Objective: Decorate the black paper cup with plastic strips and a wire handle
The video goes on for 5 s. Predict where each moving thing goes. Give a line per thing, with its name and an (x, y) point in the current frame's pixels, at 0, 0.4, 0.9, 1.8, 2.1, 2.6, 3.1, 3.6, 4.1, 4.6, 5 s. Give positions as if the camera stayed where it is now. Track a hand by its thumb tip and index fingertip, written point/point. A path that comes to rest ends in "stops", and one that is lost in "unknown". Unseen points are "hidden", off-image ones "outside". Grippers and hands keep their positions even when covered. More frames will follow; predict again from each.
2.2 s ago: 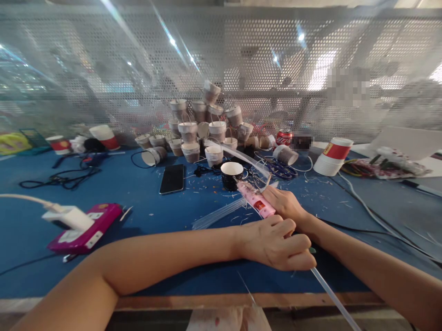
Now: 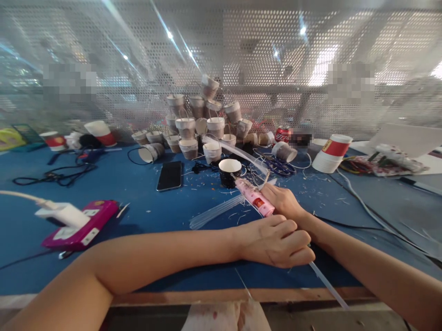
pink hot glue gun: (255, 198) (257, 201) (255, 200) (256, 198) (256, 198) (256, 197) (266, 195) (266, 188) (266, 190) (262, 194) (264, 198)
long translucent glue stick: (309, 260) (307, 276) (310, 274) (314, 270) (315, 269) (323, 270) (346, 266) (351, 265) (350, 267) (327, 271) (335, 268)
left hand: (302, 251)/(297, 247) (308, 258)/(318, 255) (320, 271)/(306, 268) (260, 238)/(263, 194) (231, 191)/(214, 154) (235, 190)/(226, 159) (233, 186)/(233, 171) (231, 192)/(238, 178) (231, 190)/(237, 178) stops

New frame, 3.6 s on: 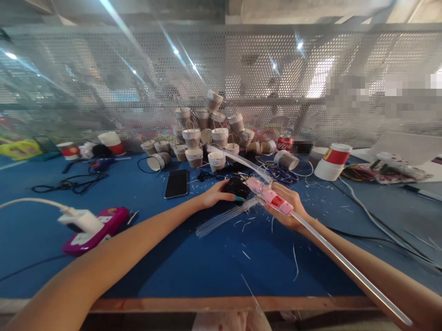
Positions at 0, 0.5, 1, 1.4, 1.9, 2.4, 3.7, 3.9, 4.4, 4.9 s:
pink hot glue gun: (270, 196) (270, 197) (266, 201) (268, 205) (262, 206) (263, 201) (314, 205) (323, 205) stops
long translucent glue stick: (351, 268) (350, 270) (330, 275) (337, 271) (323, 273) (316, 273) (289, 232) (285, 226) stops
black paper cup: (236, 187) (236, 186) (235, 187) (234, 186) (234, 186) (234, 185) (228, 180) (228, 180) (226, 177) (227, 186)
bunch of clear plastic strips: (231, 214) (231, 214) (231, 214) (231, 214) (231, 214) (231, 214) (231, 214) (231, 214) (234, 204) (265, 178)
left hand: (236, 199)/(242, 186) (236, 197)/(242, 186) (234, 197)/(240, 188) (234, 195)/(240, 188) (234, 197)/(240, 188) (234, 196)/(240, 188) (235, 195)/(229, 171) (235, 195)/(229, 171) (234, 192)/(228, 172) (241, 198)/(234, 177)

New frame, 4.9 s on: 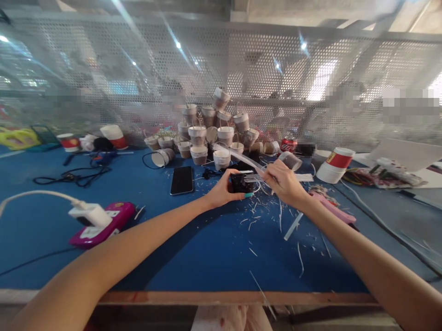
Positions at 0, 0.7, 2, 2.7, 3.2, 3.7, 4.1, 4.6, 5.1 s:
black paper cup: (240, 184) (245, 185) (247, 188) (247, 188) (248, 189) (248, 191) (247, 191) (239, 181) (240, 186)
bunch of clear plastic strips: (276, 177) (277, 181) (279, 186) (281, 184) (281, 184) (282, 185) (283, 187) (277, 188) (276, 189)
left hand: (248, 196)/(241, 176) (247, 202)/(246, 172) (247, 187)/(248, 176) (247, 176)/(246, 183) (246, 176)/(246, 182) (247, 180)/(247, 181) (245, 177)/(246, 180) (242, 174)/(238, 175) (241, 175)/(239, 180)
right hand: (260, 174)/(268, 183) (255, 178)/(262, 186) (254, 181)/(262, 188) (254, 183)/(262, 188) (254, 187)/(263, 190) (252, 186)/(263, 191) (255, 192)/(262, 193) (257, 189)/(271, 197) (255, 193)/(263, 194)

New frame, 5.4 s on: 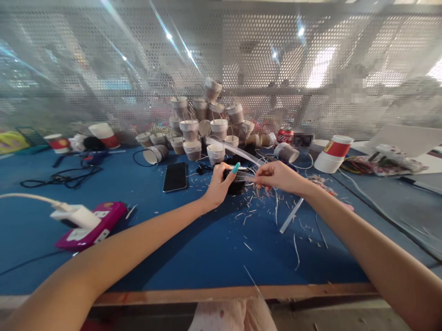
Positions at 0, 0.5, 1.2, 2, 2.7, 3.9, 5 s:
bunch of clear plastic strips: (269, 181) (270, 185) (274, 190) (280, 203) (277, 183) (277, 184) (279, 186)
left hand: (234, 170)/(233, 172) (237, 171)/(236, 176) (248, 201)/(237, 174) stops
right hand: (249, 182)/(257, 184) (245, 186)/(249, 186) (246, 178)/(252, 185) (248, 172)/(252, 176) (250, 185)/(248, 176) (249, 183)/(249, 175) (252, 186)/(245, 177)

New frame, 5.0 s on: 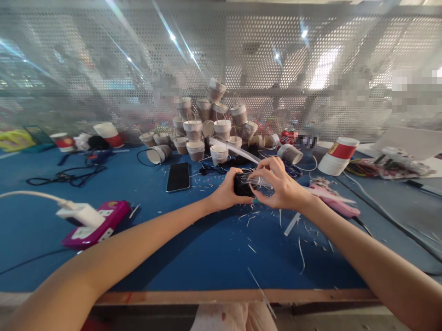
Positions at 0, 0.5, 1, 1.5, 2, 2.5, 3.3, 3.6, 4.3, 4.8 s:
bunch of clear plastic strips: (285, 188) (283, 186) (283, 186) (283, 186) (284, 184) (282, 184) (283, 184) (274, 179) (258, 176) (258, 174)
left hand: (255, 202)/(244, 177) (254, 202)/(243, 176) (255, 202)/(243, 176) (254, 203)/(244, 176) (249, 194)/(244, 173) stops
right hand: (257, 188)/(250, 178) (255, 187)/(248, 184) (256, 189)/(249, 181) (253, 187)/(248, 184) (255, 191)/(246, 184) (254, 200)/(251, 169) (257, 199)/(248, 174) (253, 198)/(252, 165) (257, 174)/(267, 187) (259, 172)/(268, 184)

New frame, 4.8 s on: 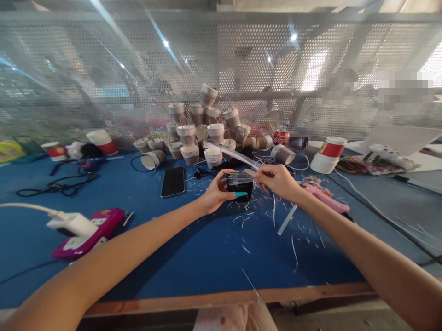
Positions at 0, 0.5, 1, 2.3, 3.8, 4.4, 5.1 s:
left hand: (240, 196)/(234, 174) (241, 199)/(240, 172) (233, 178)/(242, 179) (238, 176)/(245, 181) (246, 196)/(248, 179) (234, 188)/(243, 180) (230, 188)/(244, 179)
right hand: (251, 174)/(261, 185) (246, 177)/(255, 188) (245, 180)/(253, 190) (247, 180)/(252, 191) (248, 177)/(257, 187) (248, 177)/(259, 182) (247, 181)/(252, 182)

